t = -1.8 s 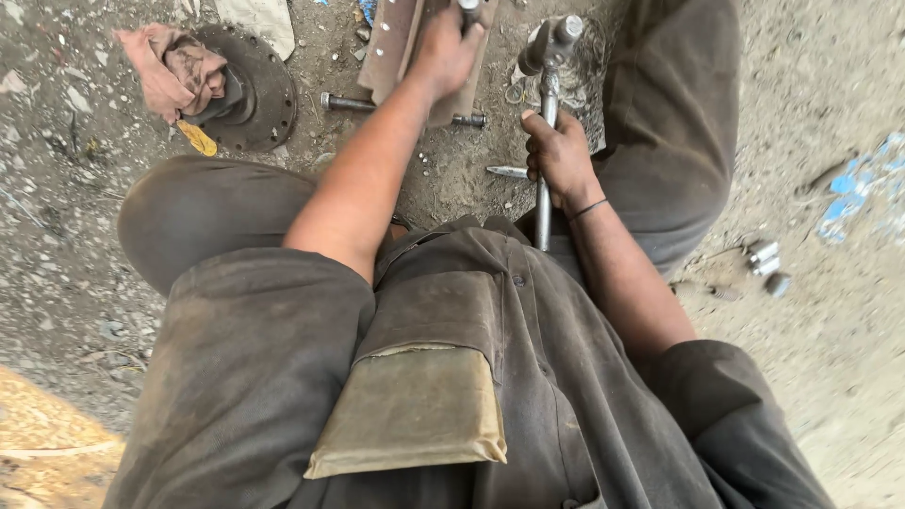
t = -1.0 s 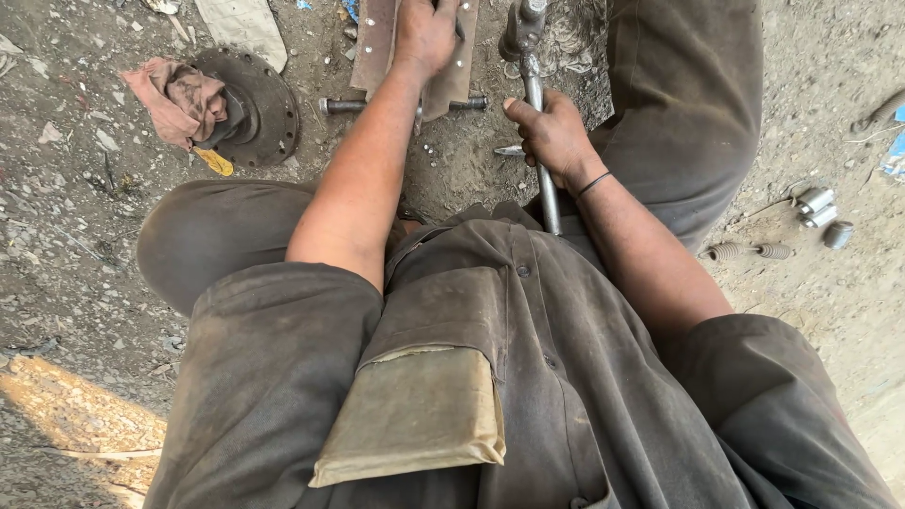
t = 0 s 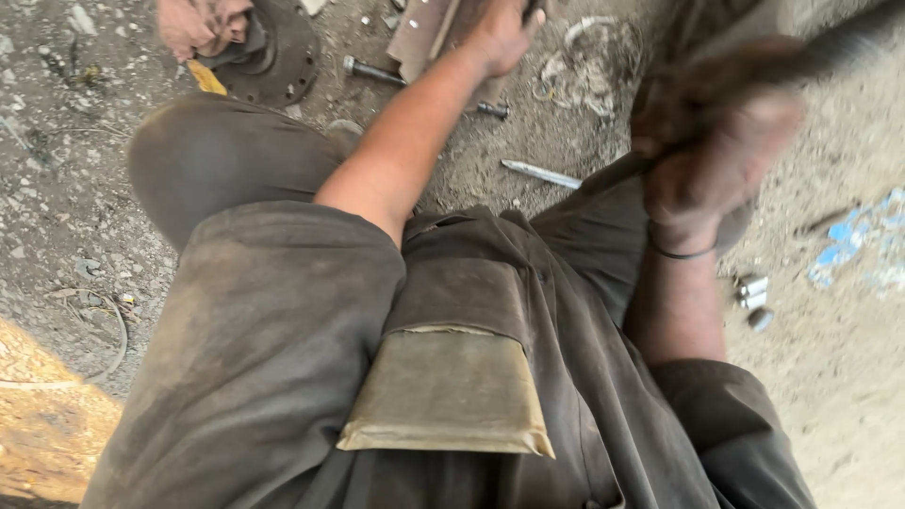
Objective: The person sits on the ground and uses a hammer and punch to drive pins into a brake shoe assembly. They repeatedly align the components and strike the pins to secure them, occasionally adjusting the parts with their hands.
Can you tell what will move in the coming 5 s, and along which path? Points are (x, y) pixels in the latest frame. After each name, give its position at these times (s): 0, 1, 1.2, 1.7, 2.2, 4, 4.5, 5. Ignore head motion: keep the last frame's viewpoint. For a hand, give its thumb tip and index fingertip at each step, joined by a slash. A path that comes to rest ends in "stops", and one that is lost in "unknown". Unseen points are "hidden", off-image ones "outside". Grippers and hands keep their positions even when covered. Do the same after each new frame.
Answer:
ball-peen hammer with steel handle: (792, 68) (617, 128) (612, 126) (612, 125) (617, 123) (581, 116) (580, 98) (555, 28)
steel punch with shiny head: (532, 9) (510, 29) hidden hidden hidden hidden hidden hidden
left hand: (544, 16)/(536, 6) (529, 25)/(514, 14) (531, 24)/(514, 23) (530, 26)/(512, 29) (525, 24)/(508, 33) unknown
right hand: (673, 99)/(644, 107) (610, 116)/(601, 142) (602, 117)/(595, 141) (600, 114)/(592, 138) (609, 111)/(600, 133) (566, 127)/(568, 152) (567, 105)/(565, 131) outside/(547, 15)

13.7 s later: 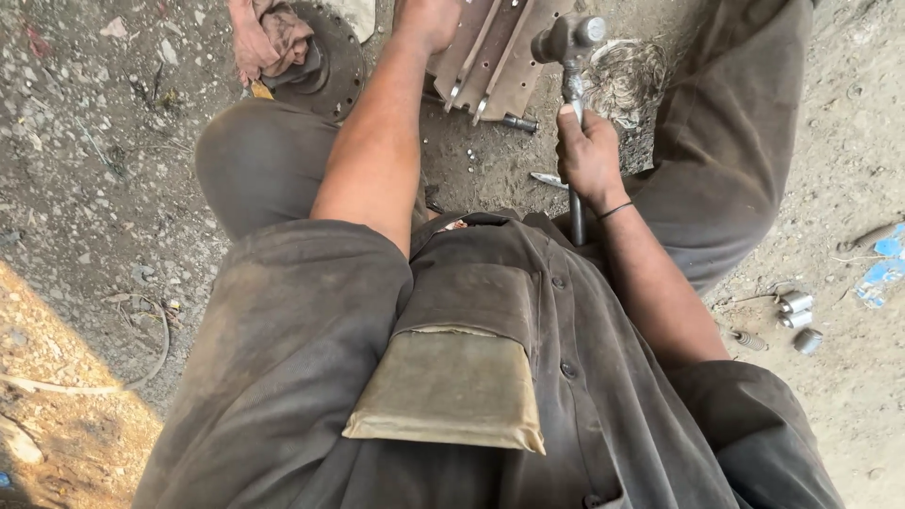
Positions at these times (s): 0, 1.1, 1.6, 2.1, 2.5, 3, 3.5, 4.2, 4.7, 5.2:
ball-peen hammer with steel handle: (573, 102) (575, 66) (505, 27) (640, 90) (608, 80) stops
steel punch with shiny head: hidden hidden (443, 4) (453, 1) outside outside (545, 121) (567, 111) (617, 57) (555, 20)
curved rusty brake shoe: (484, 49) (484, 49) (484, 49) (484, 49) (522, 1) outside (597, 4) (628, 16) (559, 14) (532, 15)
left hand: outside outside (451, 11)/(438, 2) unknown
right hand: (564, 109)/(565, 138) (570, 54)/(567, 91) (496, 15)/(519, 51) (615, 94)/(631, 98) (527, 97)/(556, 79) (551, 72)/(581, 44) (557, 187)/(572, 182) (562, 122)/(563, 104) (659, 32)/(650, 40) outside

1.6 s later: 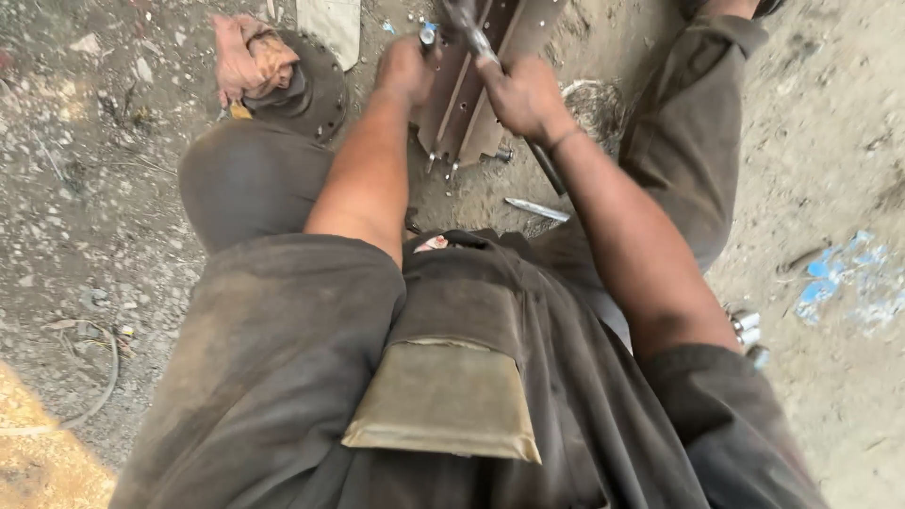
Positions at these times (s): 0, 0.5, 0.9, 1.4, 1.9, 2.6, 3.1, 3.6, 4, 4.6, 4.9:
ball-peen hammer with steel handle: (488, 64) (605, 126) (581, 114) stops
steel punch with shiny head: (427, 40) (437, 38) (445, 37) (457, 36) (521, 150) (542, 142) (588, 96) (534, 61) (479, 81) (492, 80) (517, 79)
curved rusty brake shoe: (474, 71) (474, 71) (507, 43) (558, 24) (573, 50) (602, 62) (538, 56) (514, 55) (537, 38) (538, 38) (522, 50)
right hand: (479, 53)/(498, 86) (584, 129)/(598, 133) (505, 128)/(531, 113) (528, 106)/(555, 83) (533, 212)/(546, 207) (538, 151)/(539, 135) (625, 76)/(616, 82) (547, 40)/(555, 38) (485, 71)/(491, 57) (514, 78)/(522, 72) (517, 74)/(528, 69)

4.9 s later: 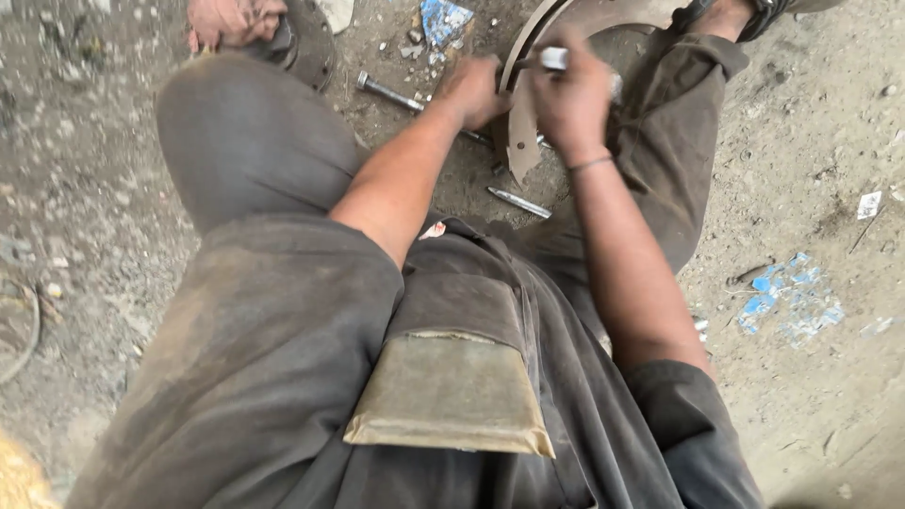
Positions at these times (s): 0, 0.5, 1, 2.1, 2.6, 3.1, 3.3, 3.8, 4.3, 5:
steel punch with shiny head: (540, 62) (544, 61) (485, 53) (551, 39) (638, 137) (616, 186) (671, 198) (640, 221) (642, 223) (626, 205)
curved rusty brake shoe: (554, 31) (561, 23) (564, 25) (656, 41) stops
curved grey brake lining plate: (520, 45) (521, 43) (526, 14) (438, 25) outside outside (697, 35) (508, 8) (565, 51) (583, 94)
left hand: (510, 98)/(498, 75) (508, 98)/(491, 81) (491, 96)/(482, 79) (403, 28)/(395, 28) outside outside outside (583, 41)/(619, 73) (575, 58)/(592, 68) (556, 83)/(573, 83)
right hand: (541, 56)/(553, 53) (536, 59)/(546, 55) (491, 57)/(496, 41) (554, 32)/(569, 24) (620, 122)/(617, 125) (678, 156)/(642, 131) (646, 169)/(674, 129) (607, 205)/(614, 190) (620, 194)/(641, 164) (602, 177)/(619, 154)

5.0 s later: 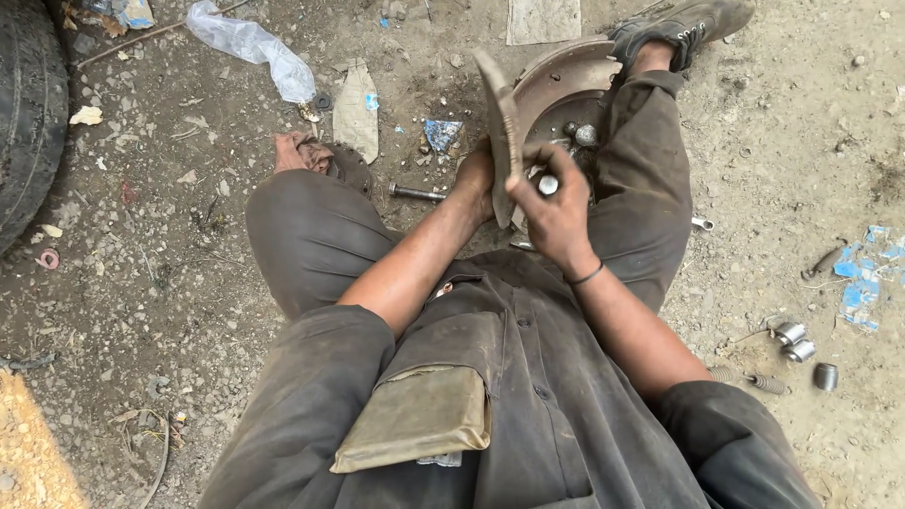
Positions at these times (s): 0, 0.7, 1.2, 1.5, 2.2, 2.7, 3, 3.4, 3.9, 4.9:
steel punch with shiny head: (546, 187) (525, 202) (524, 201) (519, 194) hidden hidden hidden hidden hidden hidden
curved rusty brake shoe: (544, 82) (544, 82) (544, 82) (544, 82) (531, 55) (528, 52) (534, 51) (532, 52) (534, 46) (537, 66)
curved grey brake lining plate: (502, 134) (487, 117) (478, 118) (486, 113) outside outside outside outside outside outside
left hand: (496, 140)/(513, 136) (490, 127)/(511, 131) (480, 131)/(506, 134) (481, 125)/(511, 132) (515, 140)/(505, 143) (514, 152)/(503, 152) (516, 156)/(504, 156) (518, 160)/(506, 160) (519, 158)/(505, 156) (521, 168)/(507, 163)
right hand: (511, 173)/(524, 156) (487, 199)/(502, 174) (485, 199)/(499, 173) (482, 200)/(515, 157) outside outside outside outside outside unknown

